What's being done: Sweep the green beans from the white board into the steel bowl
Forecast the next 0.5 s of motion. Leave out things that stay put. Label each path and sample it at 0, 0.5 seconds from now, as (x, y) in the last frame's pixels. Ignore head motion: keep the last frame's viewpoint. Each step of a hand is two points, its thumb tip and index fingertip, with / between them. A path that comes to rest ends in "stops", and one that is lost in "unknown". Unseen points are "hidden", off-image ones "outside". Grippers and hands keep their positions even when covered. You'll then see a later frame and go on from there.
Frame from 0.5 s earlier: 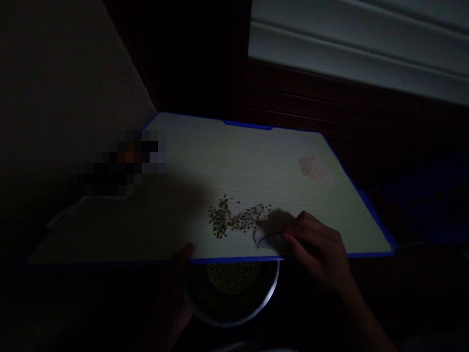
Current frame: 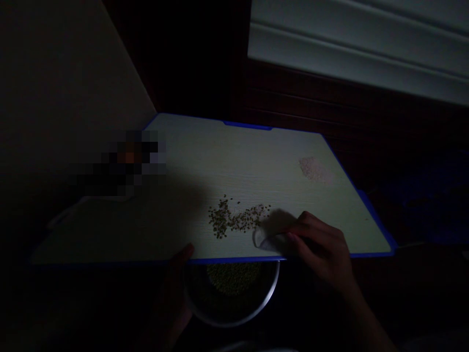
small metal spoon: (270, 235) (283, 190)
left hand: (190, 259)/(188, 255) (196, 269)/(188, 255)
right hand: (290, 238)/(283, 237) (301, 195)/(294, 192)

